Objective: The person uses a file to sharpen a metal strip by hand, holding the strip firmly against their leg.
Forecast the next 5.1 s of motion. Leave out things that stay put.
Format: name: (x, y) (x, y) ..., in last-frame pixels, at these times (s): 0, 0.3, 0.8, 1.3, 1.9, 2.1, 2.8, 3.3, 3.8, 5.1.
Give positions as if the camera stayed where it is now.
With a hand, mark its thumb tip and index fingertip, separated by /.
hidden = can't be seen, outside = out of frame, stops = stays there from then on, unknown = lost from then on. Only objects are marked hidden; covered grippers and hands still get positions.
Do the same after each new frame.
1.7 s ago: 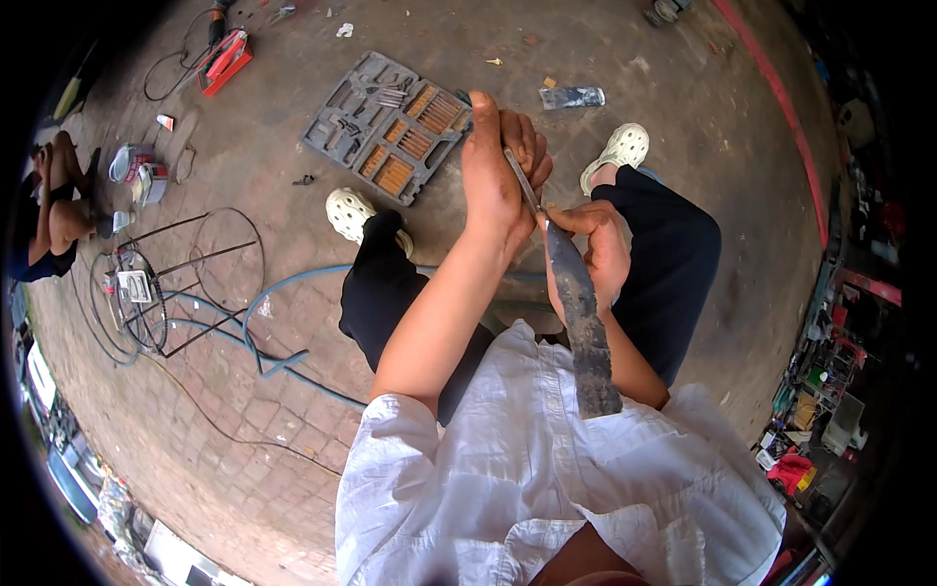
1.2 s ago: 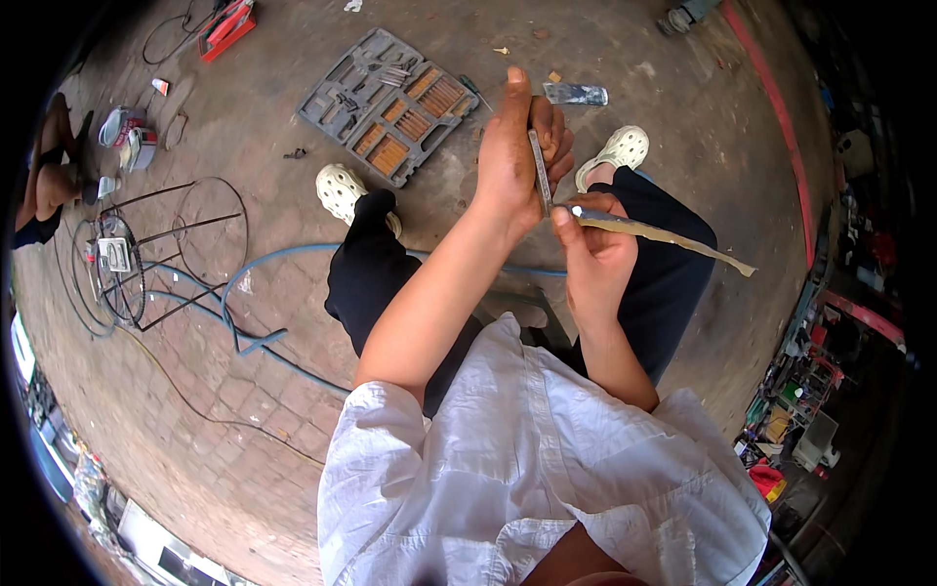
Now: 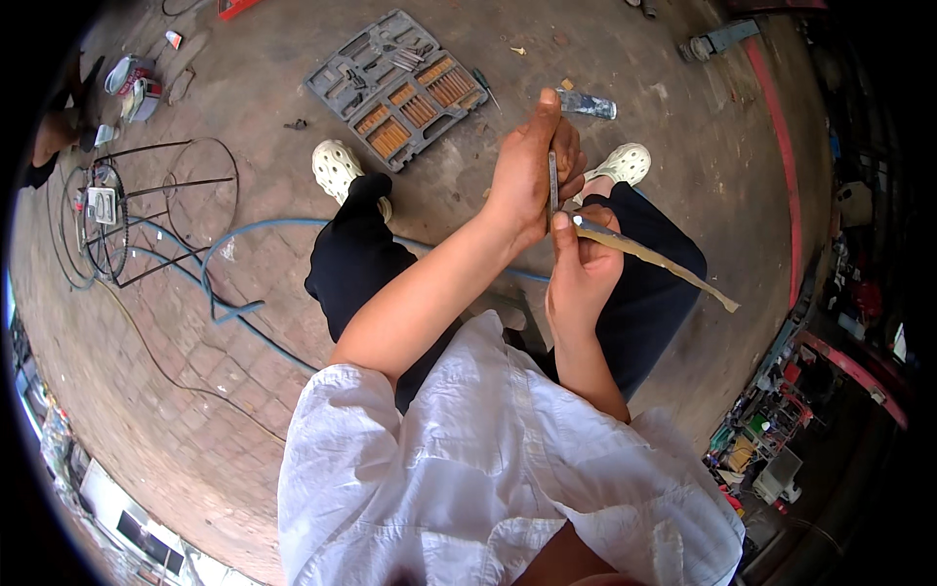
thin metal plate (brake pad): (553, 186) (551, 186) (551, 186) (548, 183) (540, 185) (539, 180) (545, 173) (537, 163) (558, 169) (577, 161)
long gray sandpaper strip: (653, 258) (655, 253) (655, 258) (650, 269) (657, 274) (649, 258) (653, 239) (642, 242) (663, 244) (651, 249)
left hand: (542, 87)/(547, 160) (541, 88)/(547, 159) (545, 84)/(547, 163) (538, 88)/(543, 158) (527, 82)/(534, 157) (525, 81)/(533, 151) (535, 76)/(543, 143) (515, 70)/(536, 137) (548, 89)/(558, 150) (571, 108)/(572, 165)
right hand: (554, 212)/(571, 217) (552, 208)/(569, 216) (554, 212)/(572, 219) (550, 217)/(566, 224) (564, 234)/(577, 244) (549, 227)/(565, 235) (555, 181)/(572, 188) (547, 189)/(560, 188) (568, 176)/(580, 180) (570, 176)/(589, 186)

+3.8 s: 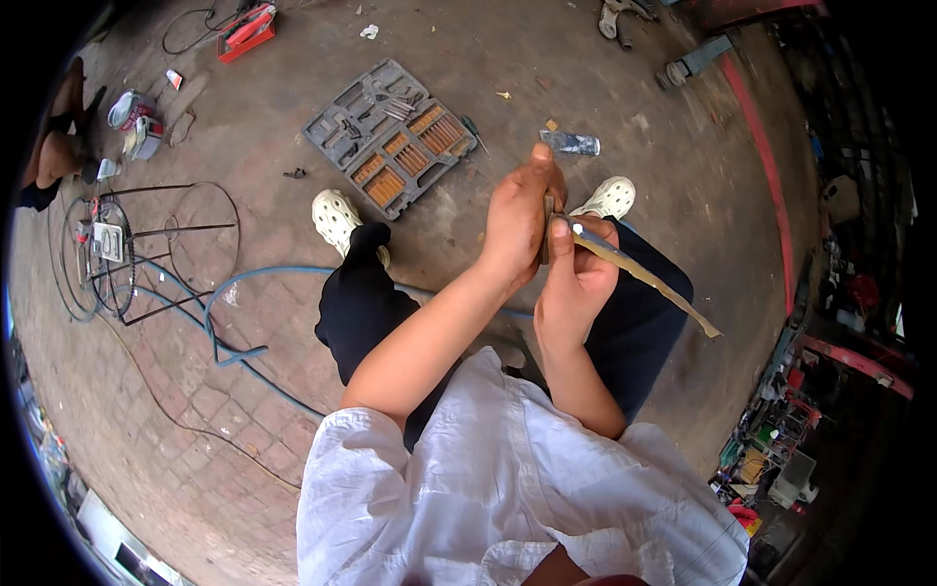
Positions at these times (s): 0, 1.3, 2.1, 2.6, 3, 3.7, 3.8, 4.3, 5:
thin metal plate (brake pad): (549, 217) (566, 208) (568, 215) (570, 216) (565, 208) (568, 202) (572, 212) (553, 225) (565, 223)
long gray sandpaper strip: (647, 277) (637, 283) (643, 291) (647, 292) (636, 283) (651, 272) (645, 287) (656, 283) (628, 245)
left hand: (537, 143)/(548, 199) (558, 159)/(561, 211) (561, 163)/(562, 210) (563, 162)/(561, 211) (557, 159)/(559, 208) (563, 165)/(564, 214) (561, 166)/(566, 213) (540, 140)/(550, 201) (554, 144)/(567, 202)
right hand: (558, 223)/(569, 225) (560, 222)/(577, 230) (565, 225)/(580, 229) (565, 225)/(581, 227) (565, 221)/(578, 222) (567, 219)/(581, 221) (569, 218)/(582, 223) (583, 258)/(593, 263) (578, 253)/(581, 244)

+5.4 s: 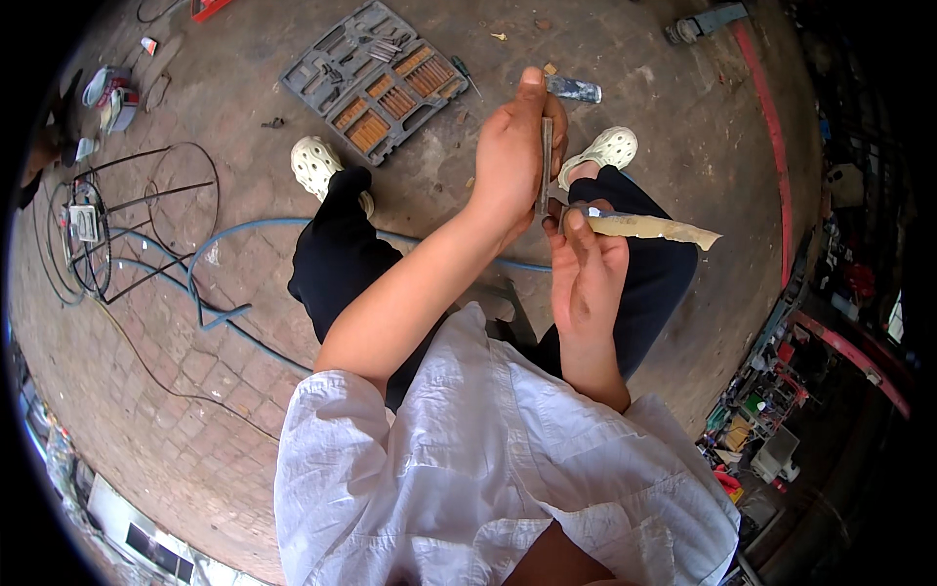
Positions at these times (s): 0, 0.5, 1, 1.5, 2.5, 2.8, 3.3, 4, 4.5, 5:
thin metal plate (brake pad): (546, 166) (544, 168) (526, 152) (528, 159) (511, 158) (528, 157) (530, 165) (528, 167) (525, 170) (523, 173)
long gray sandpaper strip: (650, 227) (658, 260) (618, 196) (610, 199) (614, 213) (630, 221) (639, 225) stops
left hand: (531, 69)/(555, 144) (525, 68)/(546, 145) (507, 53)/(529, 130) (517, 59)/(534, 135) (500, 68)/(517, 136) (511, 64)/(531, 136) (517, 72)/(529, 144) (513, 78)/(524, 144) (511, 83)/(524, 147) (507, 84)/(522, 151)
right hand: (572, 213)/(582, 210) (547, 210)/(568, 216) (611, 206)/(596, 196) (623, 200)/(603, 183) (538, 203)/(548, 195) (536, 198)/(554, 198) (536, 198)/(554, 199) (534, 199)/(551, 203) (531, 201)/(550, 205) (530, 207)/(547, 207)

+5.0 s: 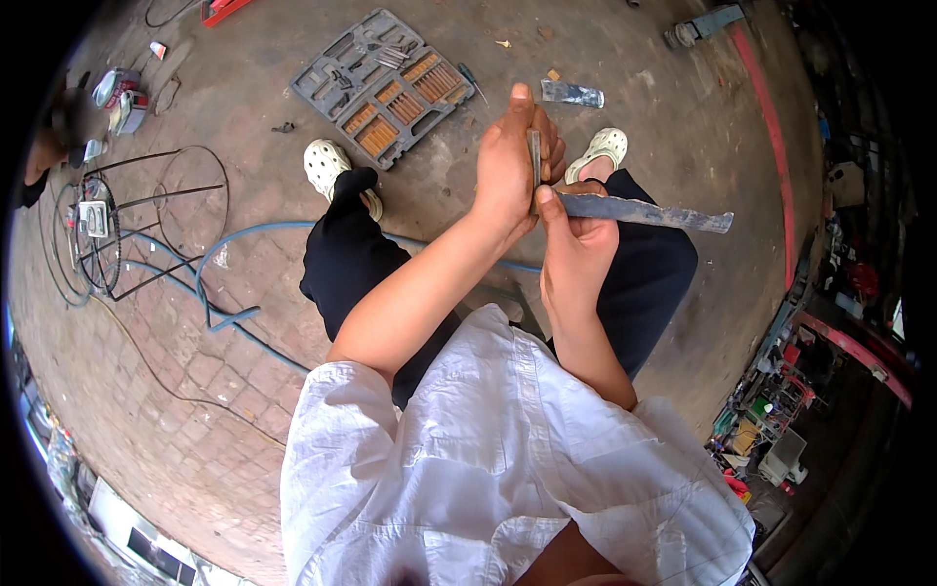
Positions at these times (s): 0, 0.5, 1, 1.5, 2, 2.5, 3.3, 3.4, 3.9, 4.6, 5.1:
thin metal plate (brake pad): (534, 166) (542, 162) (551, 172) (551, 172) (551, 166) (552, 169) (548, 168) (550, 166) (551, 165) (545, 156) (550, 154)
long gray sandpaper strip: (644, 214) (650, 231) (651, 255) (654, 224) (654, 230) (655, 238) (655, 235) (658, 228) (656, 226) (656, 216) (668, 192)
left hand: (519, 83)/(533, 145) (528, 73)/(541, 140) (541, 85)/(550, 150) (535, 84)/(549, 147) (541, 87)/(544, 148) (545, 88)/(544, 145) (538, 85)/(539, 144) (537, 84)/(539, 143) (538, 85)/(541, 143) (537, 84)/(540, 142) (542, 92)/(547, 145)
right hand: (541, 199)/(557, 198) (558, 211)/(576, 207) (554, 211)/(571, 216) (557, 195)/(571, 201) (555, 185)/(573, 193) (555, 184)/(571, 191) (551, 184)/(567, 192) (551, 181)/(568, 189) (550, 182)/(566, 188) (554, 177)/(567, 182) (556, 161)/(573, 166)

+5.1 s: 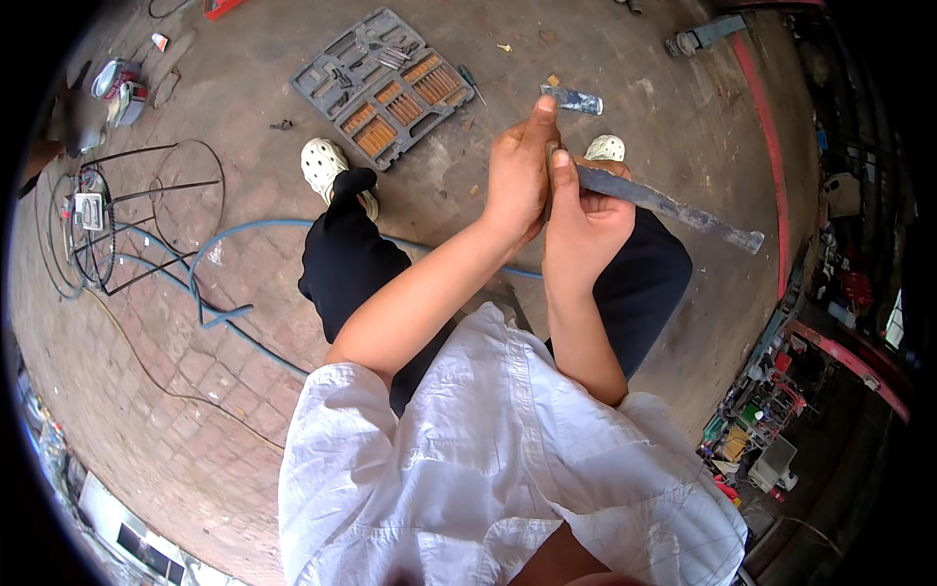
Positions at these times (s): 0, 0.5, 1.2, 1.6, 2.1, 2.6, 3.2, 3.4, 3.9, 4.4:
thin metal plate (brake pad): (552, 164) (553, 161) (558, 174) (549, 158) (548, 165) (551, 196) (566, 190) (561, 176) (569, 169) (568, 173)
long gray sandpaper strip: (668, 205) (678, 192) (654, 257) (661, 226) (668, 216) (650, 210) (659, 203) (667, 211) (651, 211) (648, 212)
left hand: (546, 102)/(550, 155) (551, 100)/(553, 157) (550, 101)/(547, 154) (545, 96)/(542, 151) (545, 92)/(544, 154) (543, 109)/(557, 179) (550, 108)/(569, 176) (543, 99)/(566, 165) stops
right hand: (558, 171)/(575, 176) (564, 157)/(579, 165) (554, 193)/(574, 200) (548, 186)/(567, 192) (560, 178)/(577, 185) (611, 199)/(610, 204) (618, 193)/(622, 208) (610, 203)/(621, 215) (569, 215)/(585, 212) (579, 214)/(593, 215)

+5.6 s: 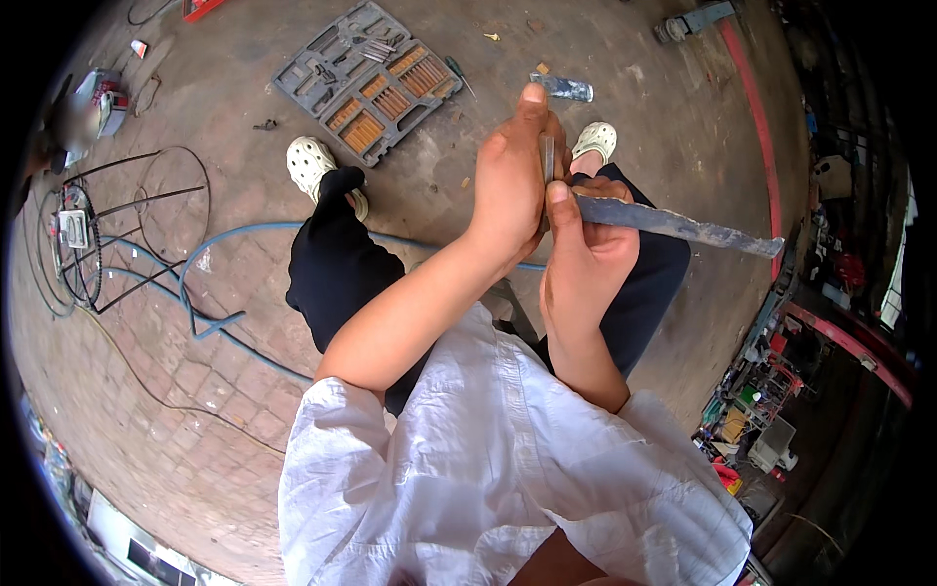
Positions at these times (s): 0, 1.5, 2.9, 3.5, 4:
thin metal plate (brake pad): (548, 168) (549, 179) (580, 195) stops
long gray sandpaper strip: (676, 226) (665, 254) (702, 222) (705, 210) (712, 205)
left hand: (529, 86)/(538, 159) (532, 87)/(538, 151) (578, 108)/(581, 176) stops
right hand: (551, 196)/(577, 210) (552, 206)/(571, 218) (593, 177)/(612, 186) (585, 169)/(602, 178) (588, 169)/(606, 181)

